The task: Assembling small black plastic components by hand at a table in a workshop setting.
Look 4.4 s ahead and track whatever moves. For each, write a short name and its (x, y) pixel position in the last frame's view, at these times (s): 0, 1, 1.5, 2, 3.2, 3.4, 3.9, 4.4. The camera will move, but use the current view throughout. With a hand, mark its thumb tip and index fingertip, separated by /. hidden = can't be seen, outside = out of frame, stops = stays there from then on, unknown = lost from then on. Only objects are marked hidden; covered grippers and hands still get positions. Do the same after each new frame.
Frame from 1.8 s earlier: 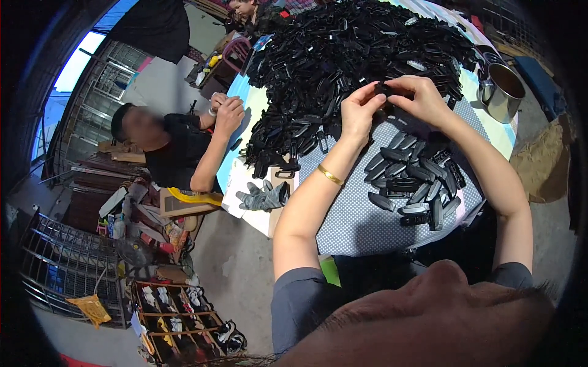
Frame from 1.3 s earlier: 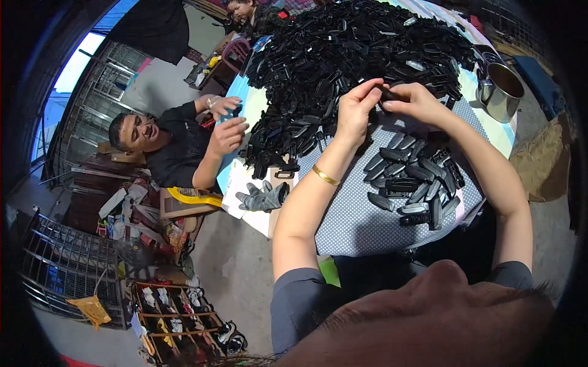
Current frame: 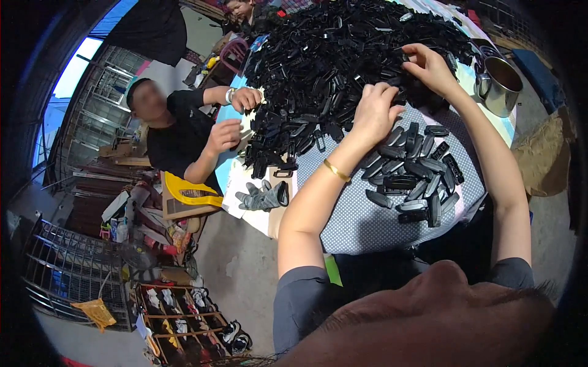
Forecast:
black plastic clip insert: (409, 55) (385, 84) (387, 88) (387, 96) hidden hidden hidden hidden
black plastic clip shell: hidden hidden hidden hidden (378, 99) (373, 87) (377, 87) (385, 92)
left hand: (401, 113)/(397, 98) (380, 91)/(376, 79) (375, 83)/(374, 70) (376, 86)/(381, 79) (386, 105)/(384, 94) (379, 94)/(372, 80) (382, 95)/(375, 79) (374, 85)/(381, 77)
right hand: (404, 64)/(402, 52) (390, 89)/(387, 83) (382, 98)/(382, 94) (387, 108)/(388, 97) (388, 89)/(390, 86) (387, 97)/(385, 85) (388, 101)/(385, 83) (382, 107)/(387, 108)

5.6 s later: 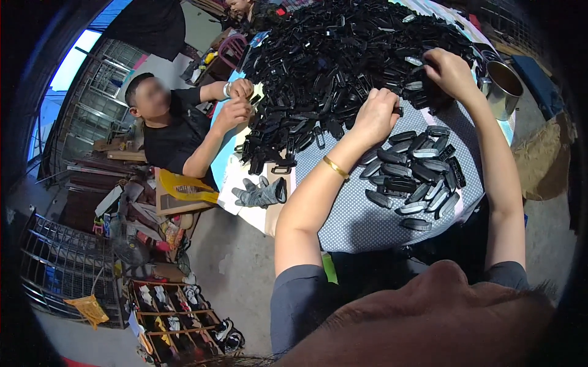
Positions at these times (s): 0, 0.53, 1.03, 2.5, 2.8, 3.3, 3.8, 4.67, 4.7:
black plastic clip shell: (397, 108) (380, 82) (382, 83) hidden hidden hidden hidden hidden hidden
black plastic clip insert: (428, 63) (387, 81) (387, 85) hidden hidden hidden hidden hidden hidden
black plastic clip shell: hidden hidden hidden hidden hidden hidden (388, 102) (378, 84) (378, 84)
black plastic clip insert: hidden hidden hidden hidden hidden hidden (402, 82) (385, 85) (385, 85)
left hand: (395, 116)/(394, 105) (383, 89)/(381, 75) (383, 87)/(380, 75) (403, 116)/(394, 104) (400, 121)/(395, 109) (385, 120)/(385, 115) (393, 109)/(382, 92) (377, 92)/(373, 77) (377, 92)/(373, 77)
right hand: (427, 73)/(425, 64) (394, 87)/(387, 73) (392, 94)/(383, 78) (440, 62)/(439, 60) (449, 62)/(449, 65) (413, 78)/(404, 59) (399, 72)/(399, 75) (388, 85)/(383, 86) (388, 86)/(383, 87)

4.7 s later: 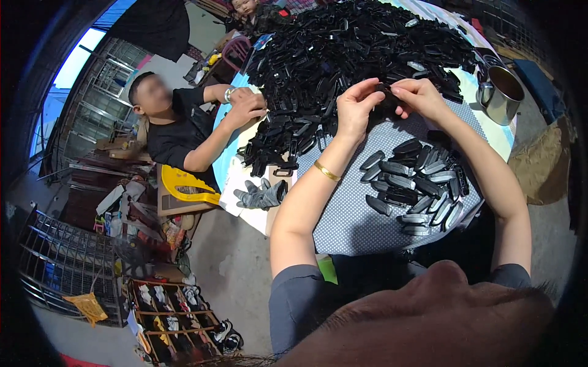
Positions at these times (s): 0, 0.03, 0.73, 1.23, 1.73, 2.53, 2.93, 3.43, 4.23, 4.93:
black plastic clip shell: (381, 88) (381, 88) (388, 95) (405, 143) hidden hidden hidden hidden hidden hidden
black plastic clip insert: (389, 90) (388, 90) (391, 97) (407, 143) hidden hidden hidden hidden hidden hidden
black plastic clip shell: hidden hidden hidden hidden hidden (372, 99) (384, 89) (382, 86) (382, 88) (406, 138)
black plastic clip insert: hidden hidden hidden hidden (409, 71) (393, 88) (390, 88) (386, 87) (386, 90) hidden
left hand: (381, 96)/(377, 82) (380, 97)/(377, 82) (376, 89)/(383, 80) (410, 134)/(409, 127) (395, 121)/(393, 109) (367, 99)/(374, 90) (383, 96)/(386, 83) (382, 94)/(380, 87) (369, 83)/(369, 70) (400, 134)/(401, 123)
right hand: (391, 89)/(386, 91) (391, 91)/(386, 92) (386, 107)/(388, 106) (434, 110)/(437, 99) (404, 78)/(405, 70) (399, 91)/(392, 81) (390, 87)/(388, 81) (392, 88)/(388, 82) (384, 101)/(383, 94) (417, 112)/(405, 100)

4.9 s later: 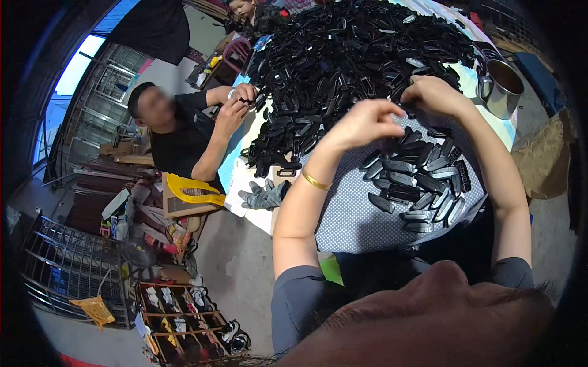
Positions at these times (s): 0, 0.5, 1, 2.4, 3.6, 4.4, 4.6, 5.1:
black plastic clip insert: hidden hidden hidden (381, 102) (371, 102) (368, 103) stops
left hand: (398, 132)/(400, 121) (377, 100)/(377, 108) (376, 119)/(374, 105) (381, 128)/(377, 107) (370, 123)/(364, 109) (360, 112)/(353, 96) (361, 111)/(354, 96) (358, 108)/(349, 91)
right hand: (415, 108)/(403, 97) (381, 106)/(380, 96) (404, 78)/(398, 72) (390, 101)/(386, 93) (371, 105)/(364, 92) (374, 111)/(367, 97) (375, 111)/(367, 97) (373, 117)/(368, 101)

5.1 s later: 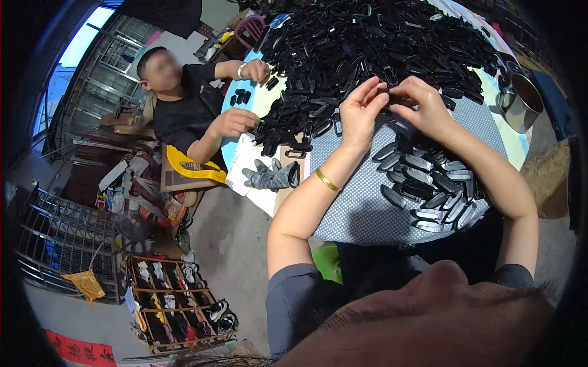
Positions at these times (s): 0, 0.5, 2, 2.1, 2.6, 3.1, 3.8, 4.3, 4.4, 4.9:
black plastic clip insert: hidden hidden hidden hidden hidden hidden (432, 53) (409, 76) (408, 79) (396, 86)
left hand: (383, 97)/(374, 77) (382, 95)/(389, 86) (393, 102)/(388, 87) (390, 100)/(388, 87) (389, 97)/(389, 86) (390, 100)/(394, 91) (401, 119)/(398, 103) (386, 99)/(387, 89) (384, 97)/(385, 86) (391, 101)/(392, 87)
right hand: (396, 108)/(393, 91) (393, 116)/(393, 103) (403, 103)/(393, 88) (401, 104)/(392, 87) (398, 104)/(398, 90) (399, 116)/(400, 105) (433, 58)/(431, 49) (408, 85)/(398, 69) (405, 84)/(395, 68) (403, 84)/(399, 80)

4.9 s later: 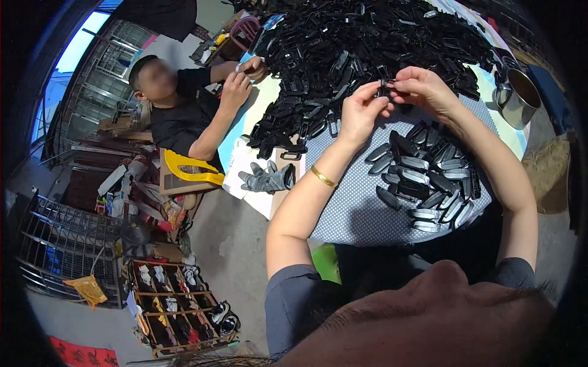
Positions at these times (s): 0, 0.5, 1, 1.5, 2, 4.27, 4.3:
black plastic clip insert: (390, 85) (389, 89) (390, 100) hidden hidden hidden hidden
black plastic clip: hidden hidden hidden hidden (406, 115) (397, 89) (397, 87)
left hand: (385, 100)/(386, 86) (380, 94)/(379, 80) (376, 93)/(381, 84) (412, 114)/(408, 106) (408, 122)/(401, 111) (384, 82)/(390, 76) (385, 81)/(390, 75)
right hand: (396, 83)/(393, 78) (389, 94)/(390, 86) (387, 113)/(390, 102) (416, 66)/(415, 60) (417, 59)/(411, 49) (398, 99)/(397, 92) (403, 92)/(400, 90)

